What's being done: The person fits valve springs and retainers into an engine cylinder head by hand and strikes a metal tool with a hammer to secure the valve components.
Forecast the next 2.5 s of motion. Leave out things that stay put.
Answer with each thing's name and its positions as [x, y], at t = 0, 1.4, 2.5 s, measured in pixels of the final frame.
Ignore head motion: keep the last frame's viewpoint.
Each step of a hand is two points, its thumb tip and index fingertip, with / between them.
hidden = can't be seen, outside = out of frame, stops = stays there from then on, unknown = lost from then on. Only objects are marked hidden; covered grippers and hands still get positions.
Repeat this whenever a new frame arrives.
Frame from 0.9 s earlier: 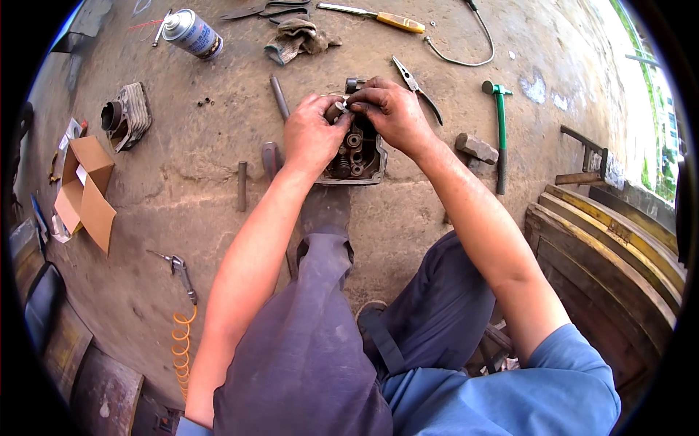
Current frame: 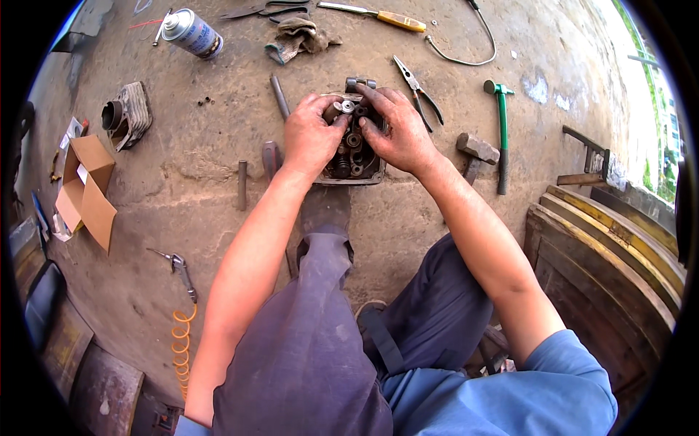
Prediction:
right hand: [367, 125]/[359, 91] [357, 111]/[354, 99] [364, 114]/[356, 98]

